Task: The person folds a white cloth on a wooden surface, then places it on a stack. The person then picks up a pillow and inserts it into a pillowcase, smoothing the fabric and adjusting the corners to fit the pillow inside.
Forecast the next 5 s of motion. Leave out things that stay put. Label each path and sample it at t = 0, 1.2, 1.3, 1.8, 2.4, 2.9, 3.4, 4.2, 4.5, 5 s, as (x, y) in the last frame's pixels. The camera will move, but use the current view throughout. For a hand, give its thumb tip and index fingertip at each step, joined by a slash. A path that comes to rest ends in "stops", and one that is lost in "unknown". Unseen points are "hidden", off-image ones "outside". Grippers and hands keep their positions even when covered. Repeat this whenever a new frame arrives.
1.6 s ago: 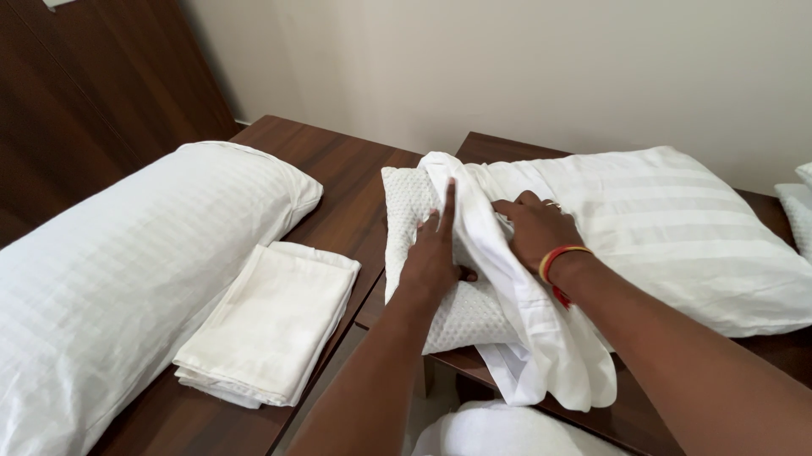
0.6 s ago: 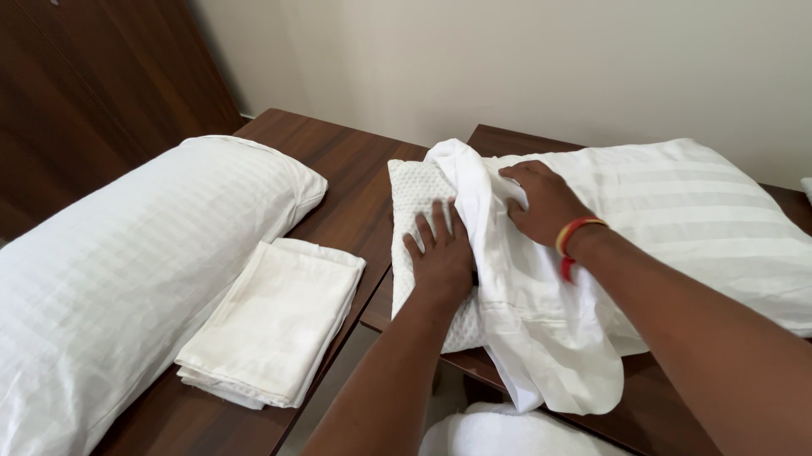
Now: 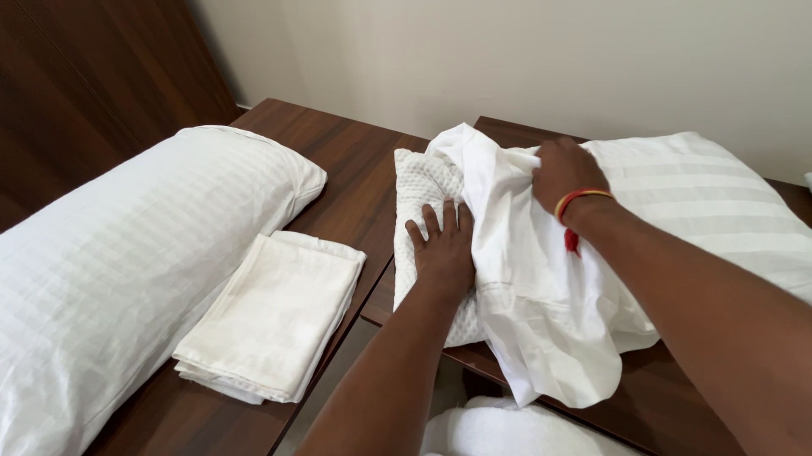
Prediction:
white dimple-textured pillow: (431, 241) (436, 248) (437, 249) (451, 272) (457, 271) (444, 273) (446, 277) (440, 276) stops
white striped pillowcase: (609, 241) (605, 244) (604, 241) (615, 239) (615, 236) (592, 233) (587, 235) (584, 243) (585, 243) (590, 246)
left hand: (463, 255)/(460, 204) (474, 268)/(467, 214) (486, 278)/(470, 212) (461, 209)/(466, 204) (459, 209)/(476, 158) (453, 209)/(462, 190) (469, 216)/(454, 199) (435, 219)/(443, 204) (445, 215)/(450, 191) (442, 223)/(443, 196)
right hand: (534, 172)/(544, 165) (500, 174)/(517, 157) (512, 165)/(526, 156) (511, 174)/(533, 156) (524, 165)/(529, 163) (543, 136)/(549, 144) (561, 125)/(573, 127) (567, 155)/(571, 158) (549, 163)/(557, 161) (623, 144)/(620, 146)

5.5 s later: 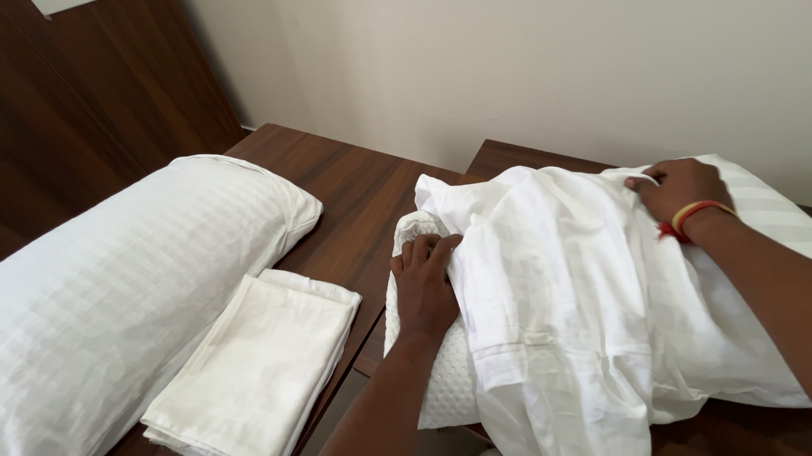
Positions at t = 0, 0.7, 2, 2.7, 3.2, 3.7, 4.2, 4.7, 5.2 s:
white dimple-textured pillow: (444, 339) (439, 337) (418, 288) stops
white striped pillowcase: (615, 289) (620, 283) (624, 273) (635, 286) stops
left hand: (448, 266)/(459, 239) (445, 266)/(454, 241) (516, 286)/(467, 274) (516, 307)/(464, 280) (523, 310)/(469, 282) stops
right hand: (626, 182)/(644, 181) (577, 234)/(593, 239) (613, 287)/(616, 289) (594, 371)/(598, 333) (643, 330)/(649, 326) (632, 365)/(628, 355) (700, 353)/(740, 293) (774, 333)/(798, 321) (669, 373)/(664, 337)

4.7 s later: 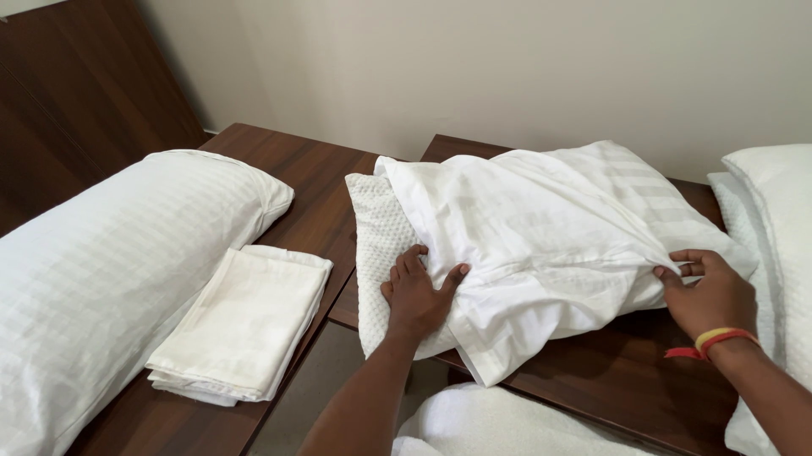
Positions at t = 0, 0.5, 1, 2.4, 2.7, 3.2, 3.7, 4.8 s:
white striped pillowcase: (552, 241) (551, 238) (548, 244) (555, 242) (554, 242) (547, 247) (545, 250) (536, 252)
left hand: (468, 269)/(422, 252) (468, 268)/(422, 248) (472, 262)/(414, 208) (488, 288)/(462, 246) (488, 288)/(462, 246) (488, 290)/(464, 248) (493, 285)/(464, 243) (467, 258)/(420, 221)
right hand: (657, 273)/(675, 263) (578, 307)/(574, 280) (632, 238)/(619, 241) (627, 178)/(619, 179) (632, 153)/(631, 161) (595, 171)/(597, 169) (587, 180)/(594, 179) (551, 160)/(558, 160)

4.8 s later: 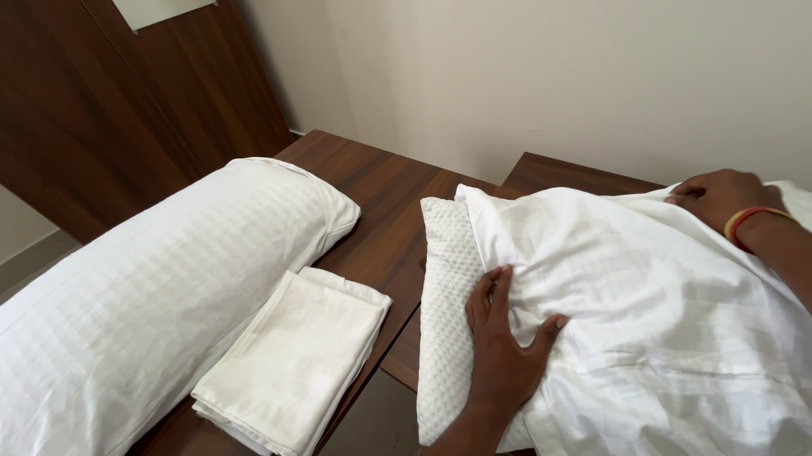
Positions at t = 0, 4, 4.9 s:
white dimple-textured pillow: (447, 308) (429, 300) (422, 304)
white striped pillowcase: (647, 317) (685, 332) (699, 351)
left hand: (566, 322)/(509, 267) (538, 341)/(487, 271) (544, 357)/(511, 287)
right hand: (668, 201)/(675, 202) outside (644, 354)/(635, 319)

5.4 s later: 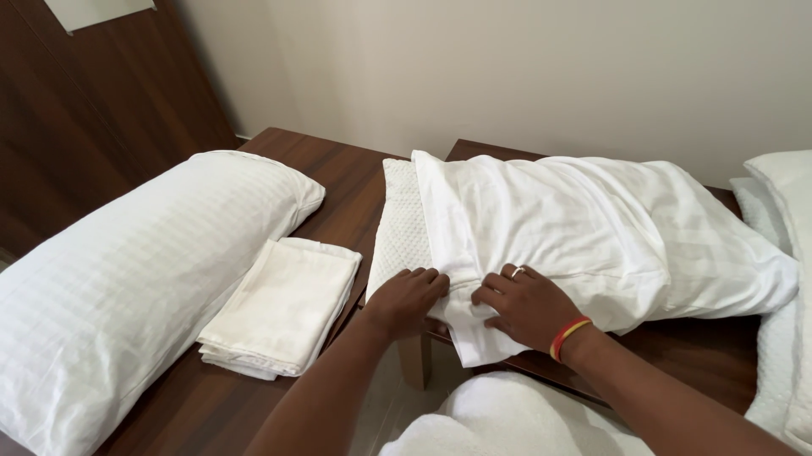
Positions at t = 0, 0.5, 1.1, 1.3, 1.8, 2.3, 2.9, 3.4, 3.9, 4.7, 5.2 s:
white dimple-textured pillow: (400, 241) (406, 238) (414, 242) (413, 245) (426, 269) (429, 294) (427, 289) (431, 293) (435, 283) (432, 276) (443, 265)
white striped pillowcase: (590, 243) (601, 247) (605, 251) (602, 255) (605, 256) (599, 253) (600, 252) (593, 252) (589, 253) (597, 256) (602, 252)
left hand: (442, 332)/(442, 290) (443, 323)/(441, 285) (466, 317)/(454, 288) (462, 330)/(455, 306) (448, 235)/(398, 205) (434, 254)/(391, 250) (435, 213)/(432, 182) (438, 223)/(416, 191) (460, 211)/(441, 192) (455, 199)/(443, 192) (441, 181)/(449, 185)
right hand: (490, 335)/(480, 303) (518, 314)/(524, 304) (536, 298)/(537, 286) (544, 293)/(547, 286) (512, 227)/(530, 217) (540, 229)/(551, 233) (518, 196)/(526, 192) (539, 176)/(544, 180) (500, 180)/(505, 173) (498, 183)/(506, 169) (513, 170)/(517, 171)

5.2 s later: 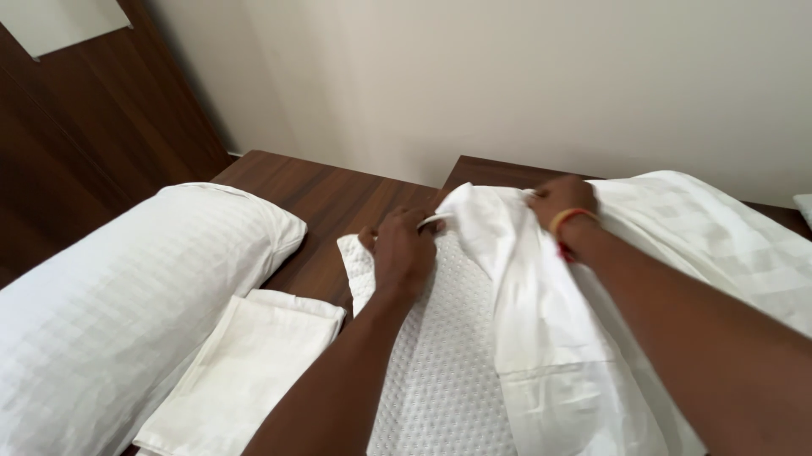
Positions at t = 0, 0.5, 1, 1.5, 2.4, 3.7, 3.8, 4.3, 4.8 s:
white dimple-textured pillow: (438, 336) (431, 337) (404, 323) (416, 331) (407, 333) (407, 310) (408, 312) (410, 324) (407, 329)
white striped pillowcase: (634, 304) (635, 306) (633, 305) (647, 312) (646, 324) (652, 315) (655, 317) (648, 310) (654, 320)
left hand: (431, 229)/(440, 231) (436, 232)/(447, 235) (475, 258)/(446, 227) (454, 263)/(454, 259) (488, 353)/(490, 346) (470, 404)/(470, 371) (485, 431)/(488, 362) (479, 396)/(496, 368) (511, 402)/(513, 368)
right hand: (519, 201)/(524, 202) (509, 228)/(527, 209) (499, 224)/(529, 197) (537, 284)/(561, 230) (528, 382)/(538, 372) (594, 436)/(590, 434) (578, 441)/(574, 434) (581, 431)/(572, 423) (571, 434)/(582, 396)

